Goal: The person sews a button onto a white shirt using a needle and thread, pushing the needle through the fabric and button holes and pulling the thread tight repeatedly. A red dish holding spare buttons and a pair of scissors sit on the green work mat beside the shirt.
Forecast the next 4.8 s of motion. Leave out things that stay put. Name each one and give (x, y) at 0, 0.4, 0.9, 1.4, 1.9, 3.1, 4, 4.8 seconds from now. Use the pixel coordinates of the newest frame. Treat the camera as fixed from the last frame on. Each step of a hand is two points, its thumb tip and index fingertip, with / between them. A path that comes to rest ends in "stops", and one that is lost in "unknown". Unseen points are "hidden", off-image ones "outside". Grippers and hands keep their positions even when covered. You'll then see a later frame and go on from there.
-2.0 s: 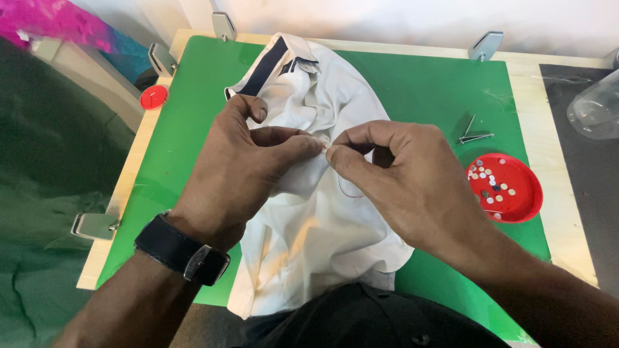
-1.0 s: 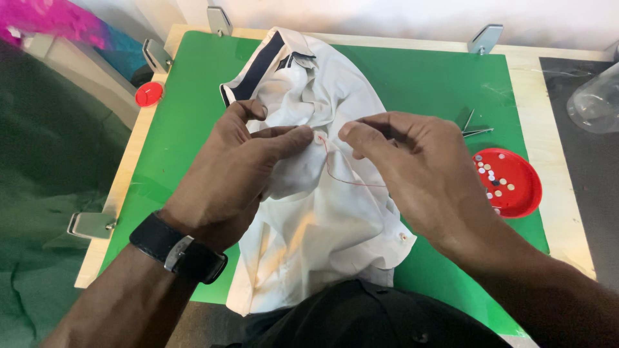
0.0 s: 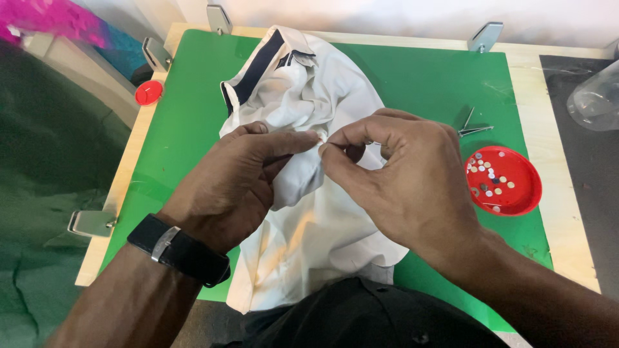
sewing needle with red thread: (323, 144) (323, 148) (344, 135) (325, 161) (323, 167) (325, 157) (361, 118) (327, 165)
small white button: (321, 136) (322, 142) (328, 159) (322, 167) (320, 172) (321, 171) (308, 148) (311, 160)
left hand: (304, 134)/(308, 134) (306, 139)/(284, 124) (310, 159)/(284, 129) (306, 166)/(273, 121) (312, 174)/(303, 182) (316, 176)/(315, 175) (299, 154)/(303, 159) (302, 163)/(299, 175)
right hand: (328, 155)/(334, 149) (326, 159)/(331, 151) (364, 132)/(338, 124) (333, 166)/(321, 170) (336, 172)/(325, 183) (337, 157)/(326, 171) (377, 135)/(345, 145) (353, 173)/(330, 183)

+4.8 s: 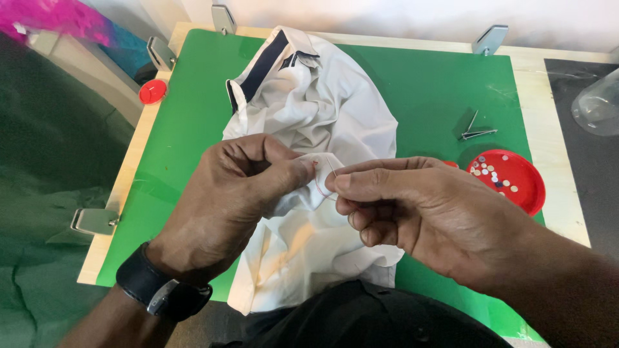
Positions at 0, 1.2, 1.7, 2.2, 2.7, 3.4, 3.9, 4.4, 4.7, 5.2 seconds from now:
sewing needle with red thread: (331, 170) (319, 164) (320, 165) (322, 166) (322, 165) (322, 165) (349, 168) (357, 161) (369, 156) (383, 150)
left hand: (307, 168)/(303, 180) (307, 162)/(300, 169) (308, 163)/(301, 169) (310, 169)/(303, 171) (305, 171)/(294, 174) (307, 176)/(308, 166) (311, 176)/(318, 168) (304, 166)/(316, 161) (307, 165)/(318, 167) (310, 162)/(321, 162)
right hand: (357, 179)/(333, 188) (348, 173)/(328, 186) (351, 174)/(329, 187) (351, 165)/(338, 181) (349, 166)/(335, 180) (351, 137)/(320, 162) (338, 151)/(316, 163) (349, 143)/(328, 154) (362, 134)/(345, 150) (378, 126)/(373, 133)

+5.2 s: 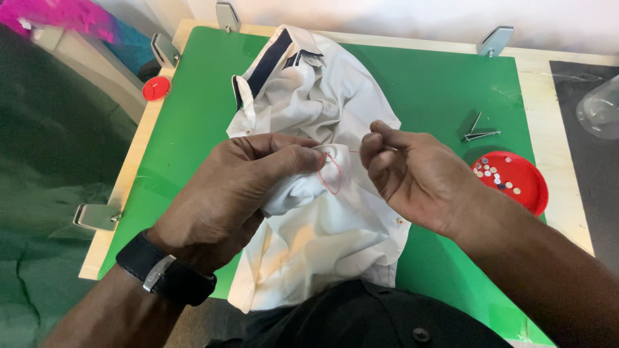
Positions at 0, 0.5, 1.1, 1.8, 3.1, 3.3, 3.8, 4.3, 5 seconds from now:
white shirt with navy collar: (317, 188) (320, 191) (323, 206) (319, 194) stops
sewing needle with red thread: (385, 147) (380, 145) (375, 142) (344, 165) hidden hidden hidden hidden (344, 168)
small white button: (325, 157) (331, 165) (351, 186) (336, 171) (337, 172) (337, 170) (342, 166) (342, 164) (340, 171)
left hand: (313, 157)/(324, 157) (316, 171)/(326, 164) (334, 191)/(346, 184) (319, 175)/(328, 169) (323, 179)/(330, 173) (320, 179)/(327, 171) (324, 172)/(333, 166) (319, 171)/(329, 164) (322, 178)/(330, 168)
right hand: (380, 124)/(375, 130) (380, 141)/(377, 146) (373, 141)/(368, 143) (362, 173)/(340, 175) (357, 172)/(332, 174) (356, 172)/(333, 171) (357, 162)/(334, 158) (360, 166)/(340, 158) (355, 176)/(338, 160)

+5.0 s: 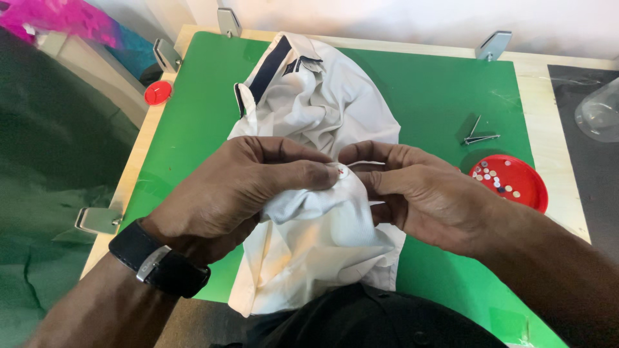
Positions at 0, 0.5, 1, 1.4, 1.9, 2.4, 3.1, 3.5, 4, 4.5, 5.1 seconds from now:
sewing needle with red thread: (344, 169) (342, 171) (333, 167) (310, 163) (314, 166) (308, 170) (353, 105) (366, 106) (360, 144) (325, 164) (351, 153)
small white button: (340, 172) (337, 175) (329, 169) (324, 169) (322, 169) (320, 168) (318, 167) (315, 169) (320, 162) (320, 163) (310, 159)
left hand: (323, 179)/(330, 170) (319, 181)/(327, 168) (313, 174)/(323, 166) (307, 176)/(318, 167) (306, 177)/(319, 166) (304, 182)/(316, 172) (305, 172)/(312, 166) (305, 173)/(308, 167) (308, 163)/(310, 157) (309, 168)/(309, 159) (301, 162)/(299, 160)
right hand: (356, 177)/(339, 162) (356, 176)/(332, 174) (356, 172)/(331, 166) (353, 170)/(337, 156) (353, 165)/(329, 153) (321, 189)/(309, 169) (367, 111)/(340, 121) (385, 114)/(386, 126) (376, 153)/(363, 142) (326, 175)/(329, 172) (360, 153)/(340, 138)

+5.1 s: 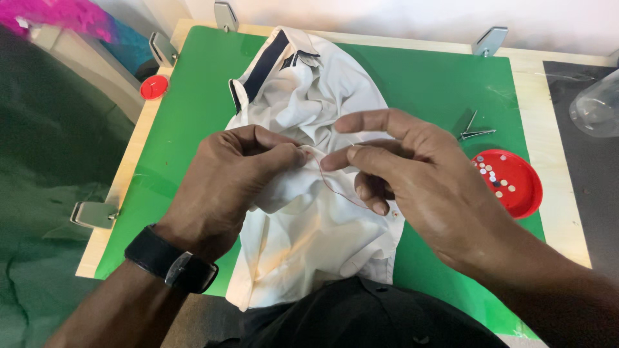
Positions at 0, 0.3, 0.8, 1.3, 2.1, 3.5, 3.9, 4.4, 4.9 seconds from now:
sewing needle with red thread: (347, 148) (328, 148) (316, 161) (316, 161) (322, 155) (325, 160) (329, 158) (331, 154) (344, 137)
small white button: (307, 154) (304, 149) (307, 151) (310, 152) hidden (324, 162) (316, 167) (318, 165) (320, 155)
left hand: (297, 157)/(296, 155) (293, 147)/(295, 152) (301, 153)/(300, 150) (302, 154)/(298, 152) (315, 164)/(306, 159) (311, 169)/(313, 162) (308, 172)/(306, 167) (309, 173)/(309, 167) (305, 158)/(312, 156)
right hand: (357, 148)/(336, 133) (349, 161)/(331, 169) (334, 169)/(319, 181) (336, 169)/(325, 185) (337, 155)/(325, 170) (349, 136)/(321, 155) (348, 148)/(333, 167) (334, 149)/(314, 164) (363, 123)/(339, 139)

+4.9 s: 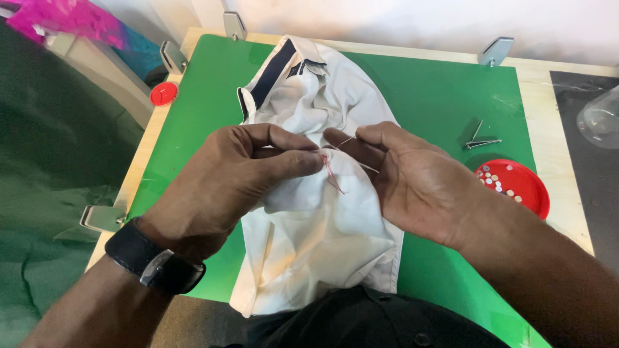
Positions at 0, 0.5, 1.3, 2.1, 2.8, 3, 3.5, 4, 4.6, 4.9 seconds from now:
sewing needle with red thread: (349, 140) (376, 133) (374, 131) hidden hidden hidden (354, 150) (417, 95) (347, 163) (349, 169)
small white button: (325, 158) (328, 157) (338, 163) (335, 162) (335, 163) (336, 158) (339, 165) (343, 176) (342, 171) (341, 169)
left hand: (310, 161)/(317, 158) (312, 163)/(320, 155) (325, 169)/(327, 160) (321, 169)/(319, 149) (327, 168)/(322, 169) (321, 167)/(315, 169) (325, 170)/(325, 176) (332, 184)/(335, 189) (332, 179)/(327, 192) (331, 175)/(330, 184)
right hand: (369, 127)/(344, 142) (382, 119)/(379, 133) (373, 128)/(368, 136) (358, 161)/(341, 169) (354, 161)/(338, 172) (360, 160)/(346, 170) (363, 155)/(342, 152) (413, 98)/(400, 102) (361, 166)/(338, 169) (359, 175)/(338, 178)

